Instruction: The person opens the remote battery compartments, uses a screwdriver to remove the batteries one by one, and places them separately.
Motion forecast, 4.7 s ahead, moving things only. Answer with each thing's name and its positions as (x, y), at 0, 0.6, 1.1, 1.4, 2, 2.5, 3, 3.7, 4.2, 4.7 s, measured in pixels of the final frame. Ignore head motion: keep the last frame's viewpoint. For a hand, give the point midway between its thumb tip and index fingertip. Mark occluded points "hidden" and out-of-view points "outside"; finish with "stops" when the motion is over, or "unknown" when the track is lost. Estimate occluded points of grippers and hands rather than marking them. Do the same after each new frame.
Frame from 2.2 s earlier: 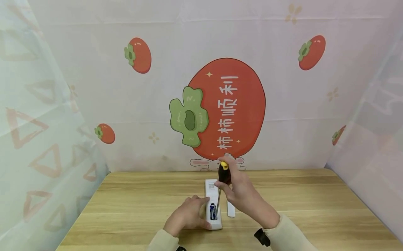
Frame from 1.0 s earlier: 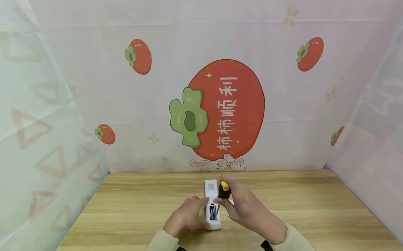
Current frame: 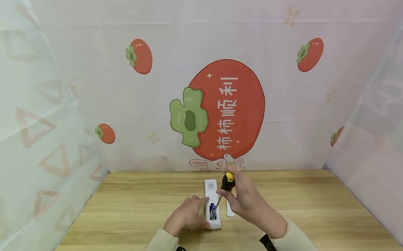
right hand: (218, 183) (218, 184) (217, 187) (216, 187) (218, 185) (217, 185) (217, 185) (216, 187) (215, 187) (213, 191)

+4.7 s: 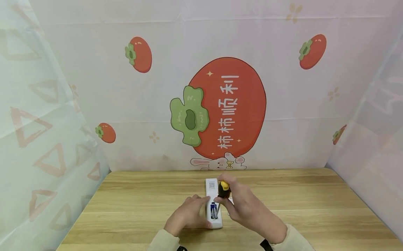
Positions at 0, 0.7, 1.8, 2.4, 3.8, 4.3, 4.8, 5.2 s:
black and yellow screwdriver: (223, 195) (223, 196) (231, 193) (231, 192) (235, 183) (233, 180) (231, 178) (230, 180)
dark blue battery: (215, 211) (216, 211) (218, 206) (237, 224) stops
right hand: (213, 190) (214, 194) (223, 191) (223, 188) (229, 174) (228, 175) (225, 174) (224, 175)

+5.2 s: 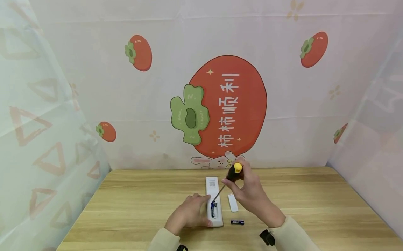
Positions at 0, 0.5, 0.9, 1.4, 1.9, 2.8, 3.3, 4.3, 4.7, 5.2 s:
black and yellow screwdriver: (230, 178) (224, 180) (223, 180) (222, 182) (219, 184) (221, 181) (217, 193) (220, 182) (216, 192) (214, 190)
right hand: (224, 174) (218, 175) (216, 175) (213, 178) (209, 181) (211, 178) (207, 193) (210, 179) (206, 192) (203, 190)

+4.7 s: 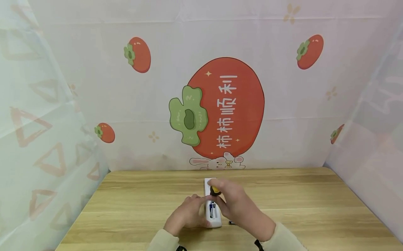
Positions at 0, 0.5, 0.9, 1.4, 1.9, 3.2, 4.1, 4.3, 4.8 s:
black and yellow screwdriver: (215, 192) (212, 190) (213, 178) (215, 171) (213, 182) (213, 188) (215, 182) (215, 180) (214, 174)
right hand: (204, 192) (202, 190) (202, 172) (205, 165) (203, 179) (203, 188) (207, 179) (205, 177) (203, 170)

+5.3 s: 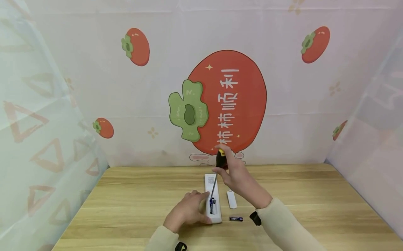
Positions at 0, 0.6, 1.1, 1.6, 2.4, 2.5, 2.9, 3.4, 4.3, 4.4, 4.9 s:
black and yellow screwdriver: (219, 167) (217, 176) (211, 192) (212, 199) (214, 189) (214, 192) (215, 182) (213, 178) (216, 168) (216, 167) (219, 163)
right hand: (211, 159) (208, 173) (201, 193) (201, 201) (204, 189) (204, 192) (205, 182) (203, 176) (207, 161) (207, 159) (209, 154)

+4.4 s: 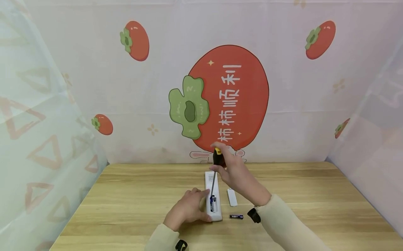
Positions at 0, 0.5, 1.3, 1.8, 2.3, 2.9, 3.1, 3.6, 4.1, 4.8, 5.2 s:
black and yellow screwdriver: (217, 165) (220, 161) (221, 155) (226, 154) (230, 156) (229, 164) (228, 166) (226, 167) (227, 161) stops
right hand: (208, 158) (210, 152) (213, 144) (221, 143) (226, 143) (223, 151) (221, 155) (220, 156) (222, 151) stops

